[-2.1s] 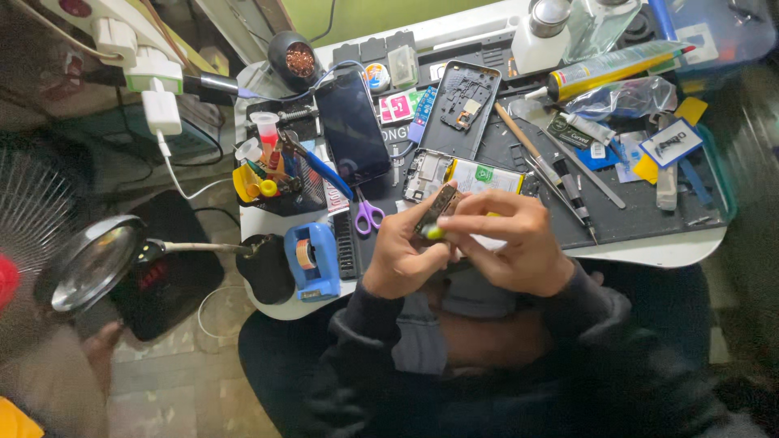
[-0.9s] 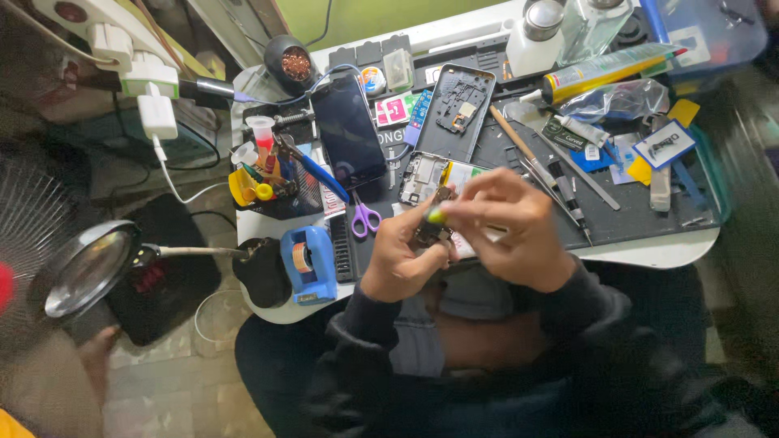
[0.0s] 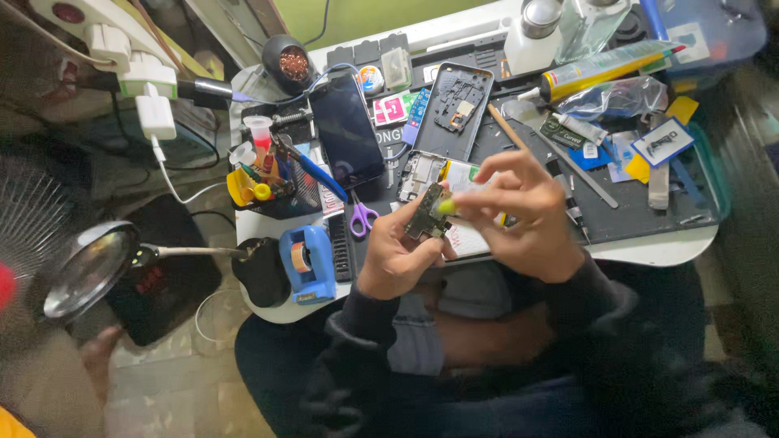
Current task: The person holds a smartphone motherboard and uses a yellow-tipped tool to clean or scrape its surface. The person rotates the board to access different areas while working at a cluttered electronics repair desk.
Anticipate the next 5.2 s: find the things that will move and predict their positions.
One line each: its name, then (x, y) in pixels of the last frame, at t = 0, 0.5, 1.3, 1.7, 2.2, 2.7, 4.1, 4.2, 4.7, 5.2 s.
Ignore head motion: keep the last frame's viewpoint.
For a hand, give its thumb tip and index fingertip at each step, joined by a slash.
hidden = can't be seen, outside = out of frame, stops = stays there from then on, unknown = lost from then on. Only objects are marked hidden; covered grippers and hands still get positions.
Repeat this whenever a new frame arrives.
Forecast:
smartphone motherboard: (428, 215) (429, 209) (442, 213) (443, 219) (442, 221) (446, 218) (436, 210) (437, 212) (437, 215) (444, 219)
yellow-green cleaning toothbrush: (483, 214) (503, 181) (503, 198) (493, 215) (490, 221) (505, 202) (500, 226) (514, 205) (510, 214) (495, 191)
left hand: (441, 242)/(448, 188) (438, 235)/(430, 170) (446, 217)/(432, 178) (450, 220)/(442, 179) (440, 217)/(442, 180) (425, 207)/(429, 180) (414, 202)/(415, 175) (417, 201)/(417, 175) (416, 203)/(420, 176) (432, 211)/(432, 181)
right hand: (460, 203)/(453, 201) (486, 181)/(484, 163) (487, 183)/(469, 167) (462, 211)/(460, 209) (461, 217)/(460, 219) (481, 197)/(479, 195) (471, 225)/(470, 227) (490, 199)/(488, 200) (475, 210)/(479, 209) (466, 184)/(464, 184)

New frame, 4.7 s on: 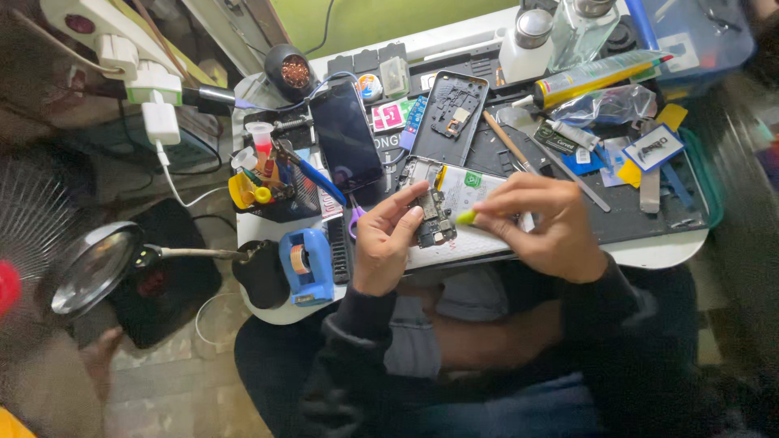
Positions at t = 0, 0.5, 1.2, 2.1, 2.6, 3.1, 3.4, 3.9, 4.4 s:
yellow-green cleaning toothbrush: (502, 217) (487, 195) (492, 207) (503, 187) (500, 187) stops
left hand: (412, 207)/(417, 181) (428, 215)/(428, 186) (434, 210)/(444, 183) (452, 231)/(440, 178) (465, 251)/(444, 181) (462, 247)/(440, 185) (466, 249)/(441, 183) (463, 248)/(439, 185) (457, 249)/(437, 190)
right hand: (468, 213)/(472, 212) (460, 188)/(458, 188) (462, 205)/(466, 204) (476, 175)/(476, 172) (473, 178)/(473, 173) stops

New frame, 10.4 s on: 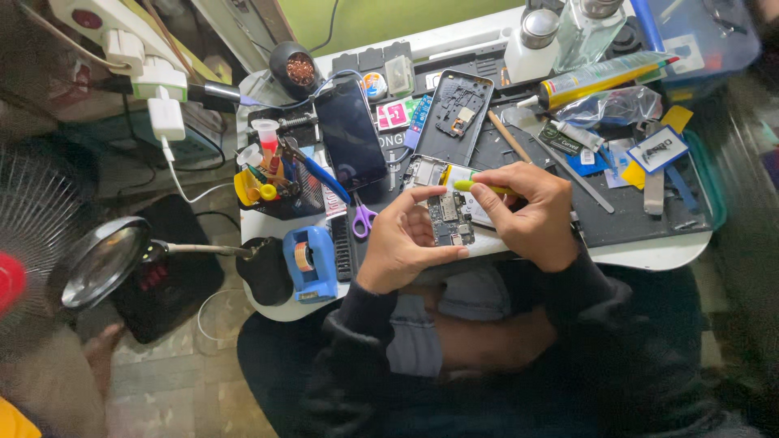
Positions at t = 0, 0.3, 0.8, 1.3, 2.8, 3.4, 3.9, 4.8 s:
smartphone motherboard: (450, 220) (450, 219) (425, 205) (419, 204) (427, 203) (427, 204) (432, 206) (450, 211)
yellow-green cleaning toothbrush: (499, 190) (499, 189) (508, 172) (495, 205) (495, 205) (527, 190) (541, 165) (541, 165)
left hand: (461, 254)/(442, 191) (462, 254)/(441, 189) (453, 228)/(414, 170) (446, 229)/(404, 171) (428, 222)/(414, 172) (441, 223)/(414, 171) (421, 210)/(414, 171) (461, 235)/(421, 168)
right hand: (474, 182)/(473, 178) (473, 182)/(472, 176) (502, 170)/(494, 159) (564, 162)/(559, 149) (556, 177)/(561, 180) (520, 187)/(521, 180) (475, 205)/(469, 180) (464, 235)/(471, 190)

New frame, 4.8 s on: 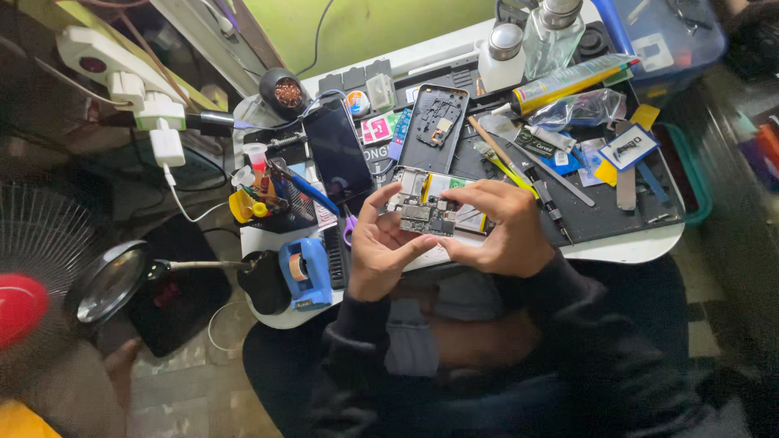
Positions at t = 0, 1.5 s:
left hand: (439, 240)/(400, 180) (440, 254)/(417, 211)

